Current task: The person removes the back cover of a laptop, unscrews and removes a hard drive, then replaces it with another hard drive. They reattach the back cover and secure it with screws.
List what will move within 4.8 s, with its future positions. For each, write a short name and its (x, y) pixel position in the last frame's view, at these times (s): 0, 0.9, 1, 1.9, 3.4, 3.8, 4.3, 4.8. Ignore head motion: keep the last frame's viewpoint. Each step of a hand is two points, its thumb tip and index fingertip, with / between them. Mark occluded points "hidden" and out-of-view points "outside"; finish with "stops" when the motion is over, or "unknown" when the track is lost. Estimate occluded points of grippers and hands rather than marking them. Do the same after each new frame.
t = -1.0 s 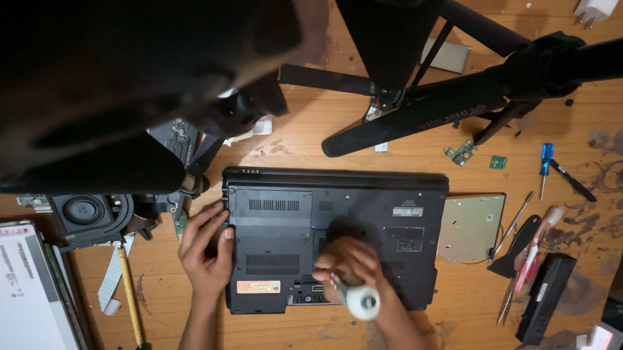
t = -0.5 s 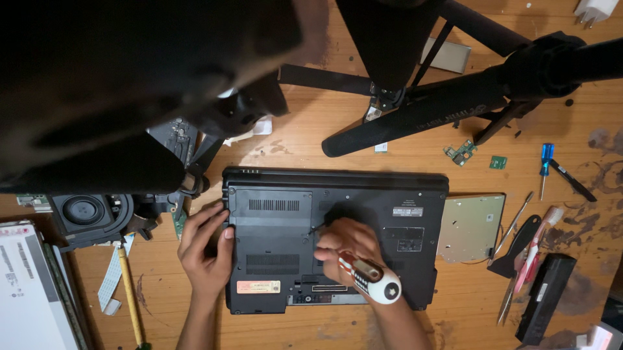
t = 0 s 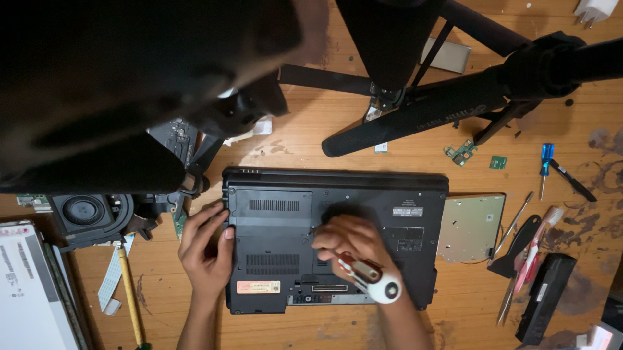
white, red and black screwdriver: (357, 270) (324, 284) (327, 292) (312, 297) (333, 307) (337, 296) (323, 320) (386, 279)
left hand: (229, 228)/(226, 213) (298, 242)/(315, 240) (304, 245)/(313, 245) (306, 258)/(307, 258) (327, 272)/(319, 260) (244, 242)/(257, 233) (255, 216)/(262, 205) (290, 221)/(284, 193)
right hand: (315, 247)/(318, 246) (321, 269)/(315, 254) (317, 270)/(313, 268) (302, 288)/(306, 272) (318, 308)/(320, 290) (330, 287)/(325, 277) (320, 297)/(309, 309) (385, 292)/(359, 271)

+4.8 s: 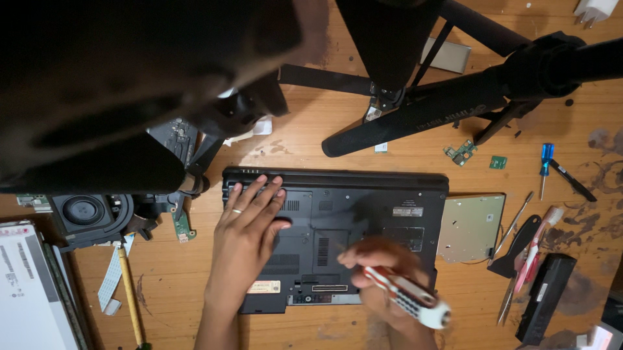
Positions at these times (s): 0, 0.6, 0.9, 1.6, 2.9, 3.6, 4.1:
white, red and black screwdriver: (386, 281) (371, 262) (370, 265) (337, 294) (323, 239) stops
left hand: (290, 222)/(284, 194) (287, 224)/(282, 195) (287, 223)/(282, 194) (288, 223)/(284, 194) (310, 209)/(318, 204) (313, 206)/(314, 207) (309, 213)/(313, 208)
right hand: (385, 294)/(359, 273) (337, 249)/(347, 233) (338, 253)/(348, 237) (316, 275)/(323, 263) (324, 227)/(316, 214) (304, 265)/(314, 219) (308, 250)/(305, 219)

